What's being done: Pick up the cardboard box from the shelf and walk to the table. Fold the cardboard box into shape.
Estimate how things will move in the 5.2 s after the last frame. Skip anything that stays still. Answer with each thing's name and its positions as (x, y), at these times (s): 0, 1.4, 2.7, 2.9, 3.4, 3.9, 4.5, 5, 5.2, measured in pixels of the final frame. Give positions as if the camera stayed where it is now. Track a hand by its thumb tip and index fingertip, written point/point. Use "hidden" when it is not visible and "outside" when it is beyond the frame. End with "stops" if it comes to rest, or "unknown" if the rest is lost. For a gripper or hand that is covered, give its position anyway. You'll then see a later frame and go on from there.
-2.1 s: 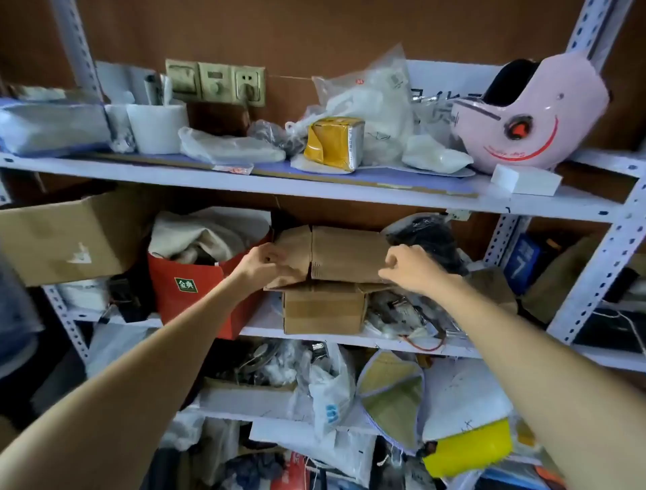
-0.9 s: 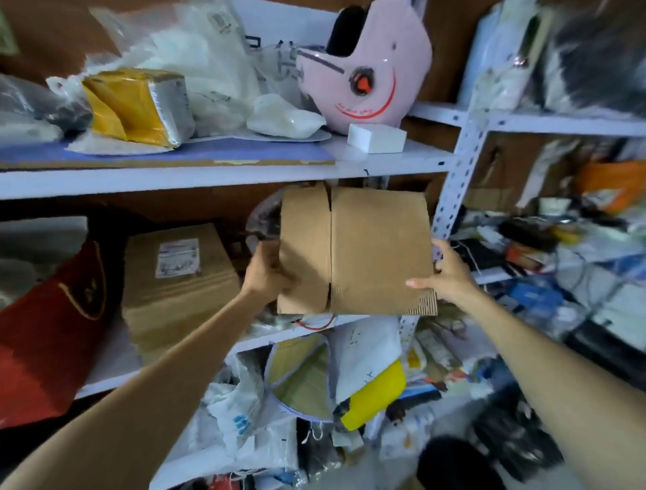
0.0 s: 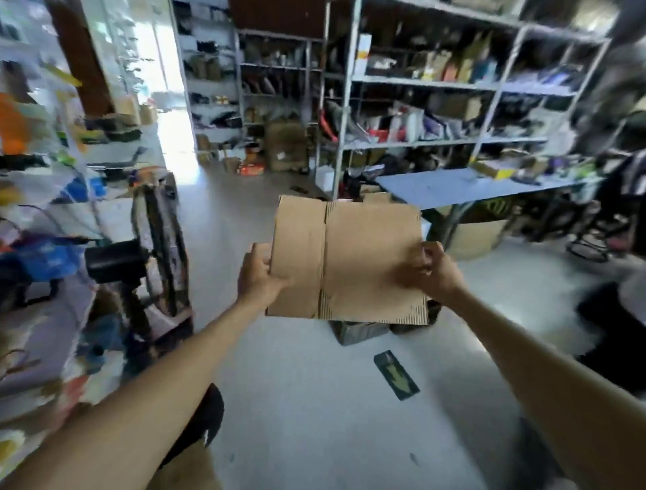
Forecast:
small brown cardboard box: (347, 261) (515, 200) (518, 165) (509, 161) (477, 158) (462, 160) (457, 174) (453, 182) (453, 181)
left hand: (301, 282)/(278, 251) (481, 202)/(474, 187) (498, 168)/(491, 162) (494, 165)/(484, 159) (467, 165)/(457, 160) (454, 166)/(444, 163) (453, 179)/(443, 176) (449, 184)/(439, 184) (448, 181)/(440, 184)
right hand: (391, 276)/(417, 245) (546, 216)/(567, 203) (539, 170)/(545, 162) (529, 164)/(532, 156) (491, 159)/(492, 153) (475, 160)/(473, 154) (469, 174)/(466, 170) (464, 181)/(463, 179) (463, 181)/(463, 180)

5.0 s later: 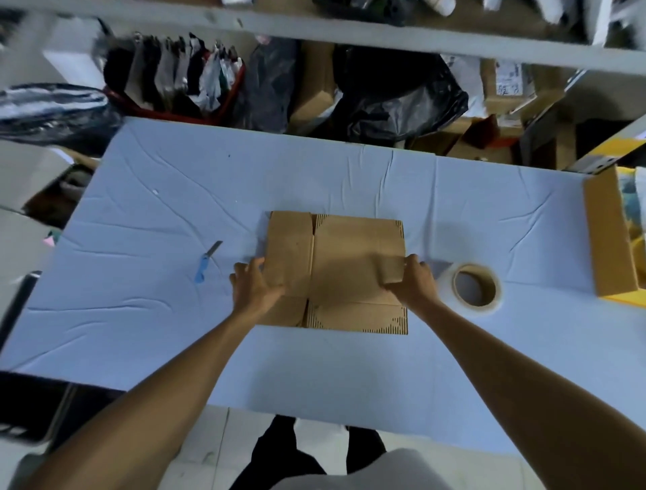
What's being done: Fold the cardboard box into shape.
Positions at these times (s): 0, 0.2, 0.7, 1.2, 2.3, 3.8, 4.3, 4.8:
small brown cardboard box: (333, 273) (334, 273) (336, 252) (337, 222) (370, 223) (361, 237) (362, 242) (349, 240)
left hand: (288, 285)/(264, 261) (285, 272)/(266, 261) (280, 253)/(268, 235) (289, 212)/(289, 198) (323, 254)/(313, 187) (317, 224)/(315, 218) (322, 227)/(313, 184) (309, 214)/(292, 209)
right hand: (383, 290)/(406, 268) (380, 285)/(405, 270) (382, 260)/(404, 245) (368, 230)/(397, 223) (416, 215)/(430, 208) (420, 229)/(421, 220) (431, 239)/(428, 192) (404, 219)/(416, 225)

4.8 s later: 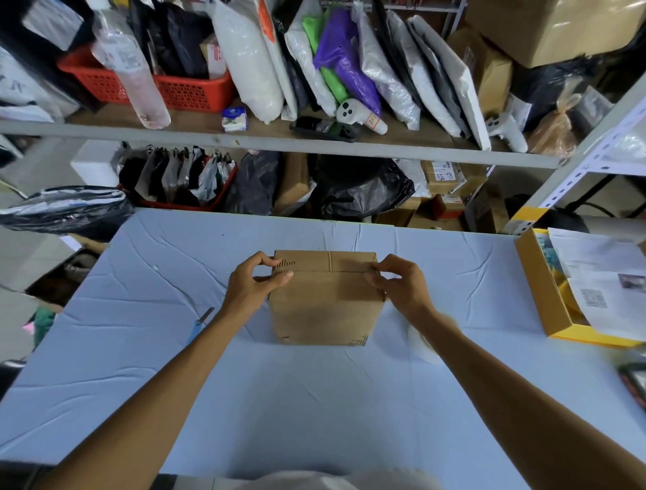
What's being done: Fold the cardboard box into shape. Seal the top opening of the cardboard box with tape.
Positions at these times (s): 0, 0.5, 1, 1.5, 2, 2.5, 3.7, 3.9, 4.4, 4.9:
roll of clear packing tape: (434, 336) (434, 336) (434, 336) (434, 336) (436, 333) (440, 240) (339, 229) (342, 228) stops
left hand: (290, 273)/(277, 271) (286, 269)/(274, 268) (287, 269)/(274, 270) (290, 267)/(279, 236) (308, 258)/(292, 229) (340, 232)/(340, 203) (318, 230)/(314, 208) (319, 221)/(316, 220) (322, 215)/(318, 216) (315, 205)/(312, 210)
right hand: (365, 273)/(375, 278) (358, 270)/(367, 272) (360, 273)/(369, 272) (376, 268)/(385, 250) (422, 361)/(430, 337) (453, 272)/(443, 248) (358, 250)/(349, 222) (359, 249)/(350, 222) (361, 250)/(350, 222) (362, 240)/(347, 203)

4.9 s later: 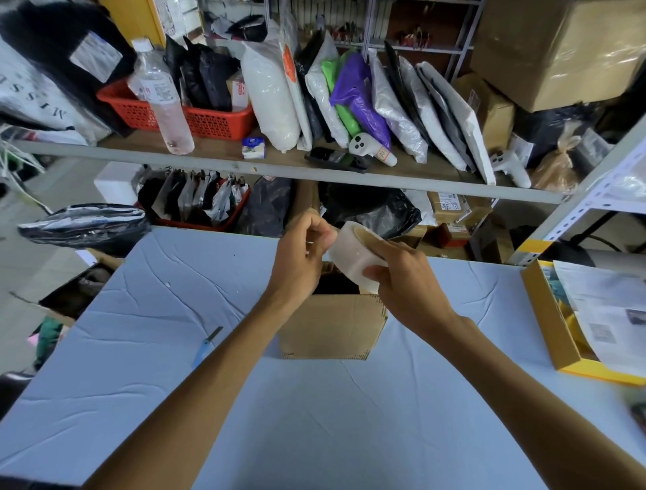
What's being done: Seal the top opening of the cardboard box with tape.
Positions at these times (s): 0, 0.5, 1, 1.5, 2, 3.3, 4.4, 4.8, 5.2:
roll of clear packing tape: (359, 257) (361, 256) (380, 247) (373, 252) (369, 264) (420, 298) (429, 300) (424, 297) (419, 296)
left hand: (332, 232)/(328, 237) (338, 234)/(332, 236) (337, 231)/(326, 221) (338, 229)/(331, 234) (321, 222)/(318, 226) (279, 260)/(275, 262) (272, 284)/(268, 287) (275, 298)/(265, 294) (275, 294)/(263, 279)
right hand: (375, 267)/(361, 231) (376, 259)/(367, 251) (378, 250)/(379, 232) (364, 246)/(375, 230) (369, 249)/(371, 253) (382, 277)/(417, 284) (394, 287)/(428, 293) (381, 291)/(424, 291) (379, 289)/(414, 278)

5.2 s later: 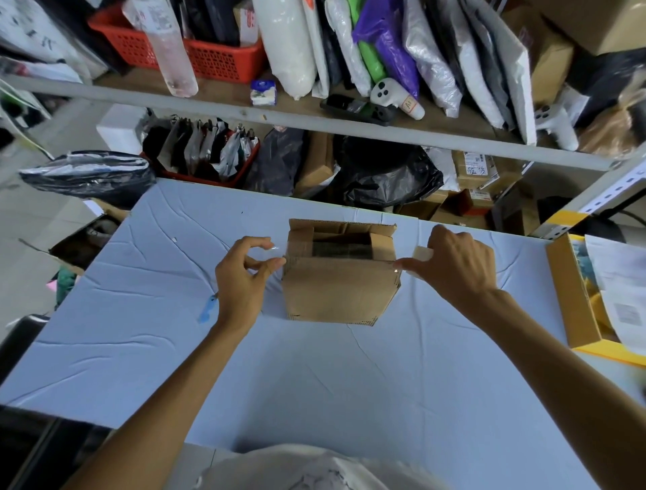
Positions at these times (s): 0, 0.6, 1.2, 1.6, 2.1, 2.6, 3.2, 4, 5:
roll of clear packing tape: (441, 266) (441, 261) (444, 278) (444, 282) (441, 272) (441, 269) (438, 267) (439, 274) (434, 280)
left hand: (282, 255)/(269, 238) (296, 262)/(284, 242) (298, 274)/(303, 261) (300, 273)/(298, 245) (303, 267)/(302, 228) (303, 256)/(304, 246) (305, 254)/(297, 241) (304, 244)/(290, 253) (296, 241)/(285, 246)
right hand: (394, 256)/(435, 246) (395, 249)/(419, 230) (396, 273)/(393, 256) (398, 273)/(392, 256) (397, 269)/(395, 240) (395, 261)/(395, 250) (391, 250)/(397, 249) (386, 258)/(409, 253) (382, 260)/(404, 254)

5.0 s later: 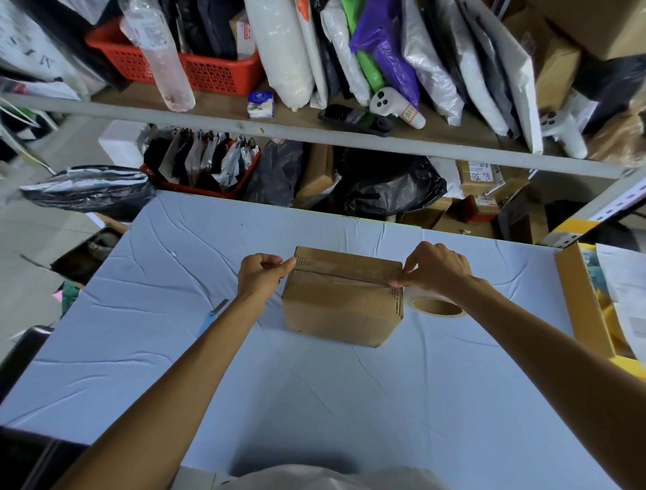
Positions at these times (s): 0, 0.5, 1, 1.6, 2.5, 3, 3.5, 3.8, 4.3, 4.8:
small brown cardboard box: (343, 295) (342, 296) (342, 295) (341, 296) (323, 291) (325, 289) (325, 287) (323, 285) (319, 280) (310, 272)
roll of clear packing tape: (437, 297) (432, 299) (432, 299) (430, 298) (409, 289) (435, 306) (440, 325) (439, 312) (436, 327) (423, 348)
left hand: (293, 258)/(282, 264) (292, 261)/(284, 267) (295, 258)/(270, 246) (311, 257)/(289, 275) (351, 314)/(359, 271) (349, 304)/(368, 266) (341, 303)/(372, 267) (335, 301)/(368, 265) (319, 300)/(360, 269) (296, 284)/(346, 263)
right hand: (382, 277)/(405, 270) (388, 279)/(397, 278) (388, 279)/(397, 277) (384, 280)/(396, 275) (387, 269)/(395, 277) (391, 285)/(424, 289) (403, 302)/(434, 306) (427, 293)/(434, 303) (430, 311)/(422, 301) (397, 321)/(395, 318)

